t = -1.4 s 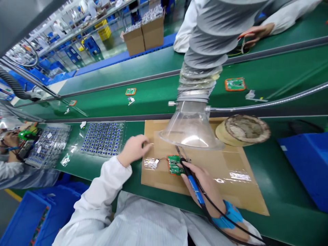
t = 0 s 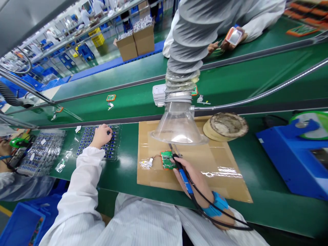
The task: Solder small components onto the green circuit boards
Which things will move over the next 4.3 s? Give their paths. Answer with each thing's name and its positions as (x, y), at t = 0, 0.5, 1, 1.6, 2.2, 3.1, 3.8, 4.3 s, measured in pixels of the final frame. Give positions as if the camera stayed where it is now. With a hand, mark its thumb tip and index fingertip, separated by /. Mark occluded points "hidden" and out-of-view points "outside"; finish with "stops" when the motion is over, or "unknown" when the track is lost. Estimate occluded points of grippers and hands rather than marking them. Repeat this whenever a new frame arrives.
blue and black soldering iron: (183, 176) (184, 176) (198, 178) (189, 172) (185, 171) (196, 186) stops
small blue component: hidden (107, 132) (163, 172) hidden hidden hidden hidden hidden
left hand: (110, 134)/(111, 133) (112, 131)/(112, 132) (166, 165)/(164, 163) (171, 169)/(169, 176) (164, 165)/(163, 169) (160, 158)/(160, 162) stops
right hand: (174, 169)/(173, 158) (175, 168)/(173, 158) (182, 167)/(182, 159) (170, 165)/(175, 158) (167, 164)/(172, 158) (180, 175)/(180, 171) stops

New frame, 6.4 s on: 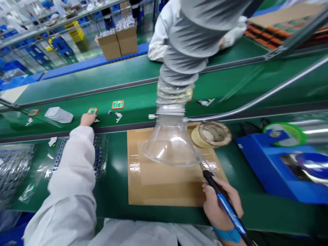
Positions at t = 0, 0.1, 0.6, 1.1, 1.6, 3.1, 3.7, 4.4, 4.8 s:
blue and black soldering iron: hidden hidden (202, 196) (175, 197) (183, 198) (199, 205) (191, 204) (191, 204) (197, 207)
green circuit board with orange rim: (92, 111) (95, 113) (158, 195) (160, 192) (167, 190) (166, 177) (166, 173) stops
left hand: (99, 117)/(95, 117) (99, 118)/(95, 119) (147, 168)/(141, 170) (94, 151)/(95, 150) (129, 164)/(126, 166) (151, 169)/(151, 174) stops

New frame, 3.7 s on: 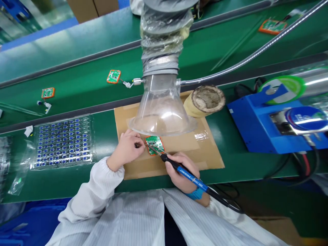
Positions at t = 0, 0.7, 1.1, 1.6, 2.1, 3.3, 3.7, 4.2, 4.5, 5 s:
blue and black soldering iron: (182, 171) (183, 171) (188, 173) (204, 162) (203, 163) (168, 164) (170, 164) (181, 163) (179, 161) (179, 157)
green circuit board with orange rim: (155, 145) (153, 143) (155, 145) (164, 144) (47, 53) stops
green circuit board with orange rim: (114, 77) (114, 77) (114, 77) (114, 77) (80, 83) (150, 143) (154, 148) (155, 148) stops
small blue component: hidden hidden hidden hidden hidden hidden (73, 140) (156, 158) hidden hidden
left hand: (143, 146)/(143, 151) (143, 145)/(142, 151) (143, 146)/(142, 151) (141, 148)/(140, 152) (96, 87)/(95, 87) (79, 140)/(81, 138) (82, 138)/(83, 140) (157, 158)/(153, 159) (157, 159)/(156, 161) (150, 151)/(150, 156)
right hand: (167, 161)/(167, 159) (167, 162)/(168, 159) (171, 162)/(171, 159) (185, 153)/(186, 150) (185, 154)/(186, 151) (160, 157)/(157, 148) (161, 157)/(159, 147) (164, 156)/(166, 147) (160, 157)/(166, 148) (162, 152)/(166, 145)

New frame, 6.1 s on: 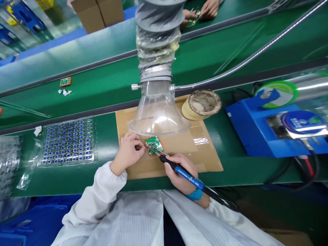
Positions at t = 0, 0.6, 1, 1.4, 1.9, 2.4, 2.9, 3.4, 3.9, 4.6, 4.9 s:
blue and black soldering iron: (181, 172) (182, 171) (189, 168) (208, 158) (204, 159) (203, 157) (194, 158) (161, 167) (162, 165) (163, 157) (161, 156)
green circuit board with orange rim: (154, 146) (154, 145) (154, 145) (156, 145) (21, 101) stops
green circuit board with orange rim: (205, 35) (205, 35) (205, 35) (205, 35) (205, 35) (111, 61) (139, 140) (143, 150) (144, 148) (141, 146) (141, 145)
left hand: (143, 147)/(143, 152) (143, 147)/(143, 152) (143, 147)/(143, 152) (140, 149)/(140, 152) (100, 95)/(98, 93) (127, 80)/(125, 78) (130, 148)/(131, 148) (83, 147)/(84, 144) (89, 142)/(89, 144) (143, 157)/(143, 160) (142, 155)/(143, 158)
right hand: (166, 162)/(166, 160) (167, 163)/(166, 160) (173, 161)/(173, 158) (190, 149)/(190, 147) (188, 150)/(187, 148) (186, 149)/(185, 148) (178, 152)/(179, 148) (152, 163)/(150, 153) (155, 160)/(152, 149) (145, 154)/(150, 146) (144, 153)/(149, 147)

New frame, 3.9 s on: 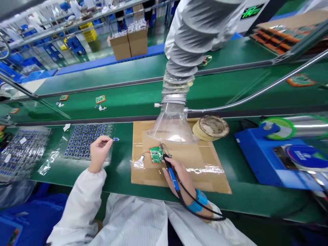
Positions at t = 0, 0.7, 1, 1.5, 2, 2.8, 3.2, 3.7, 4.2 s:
blue and black soldering iron: (172, 174) (174, 163) (173, 162) (172, 163) (187, 177) (180, 175) (181, 175) (185, 177) (191, 177)
left hand: (112, 140)/(111, 142) (156, 162)/(155, 165) (155, 160)/(155, 163) (151, 155)/(150, 159) (147, 156)/(147, 159) stops
right hand: (165, 168)/(164, 157) (158, 158)/(163, 153) (158, 157)/(162, 153) (159, 156)/(162, 153) (172, 169)/(172, 165) (168, 168)/(167, 167) (167, 168)/(168, 166) (171, 169)/(171, 167) (176, 169)/(176, 167)

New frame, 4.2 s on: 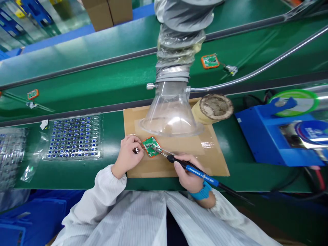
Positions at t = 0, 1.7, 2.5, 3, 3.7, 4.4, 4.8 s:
blue and black soldering iron: (192, 169) (223, 165) (177, 166) (179, 165) (186, 160) (186, 161) (201, 166)
green circuit board with orange rim: (151, 147) (84, 100) stops
green circuit board with orange rim: (210, 61) (154, 89) (161, 164) (169, 168) (169, 159) (173, 153) (167, 150)
left hand: (141, 150)/(141, 154) (136, 105)/(132, 108) (91, 146)/(90, 144) (107, 145)/(105, 146) (163, 158)/(163, 160) (162, 157)/(161, 161) (152, 149)/(152, 153)
right hand: (174, 162)/(174, 159) (203, 155)/(203, 152) (167, 160)/(166, 149) (170, 159)/(169, 147) (166, 157)/(171, 147) (167, 156)/(171, 148) (180, 156)/(182, 149)

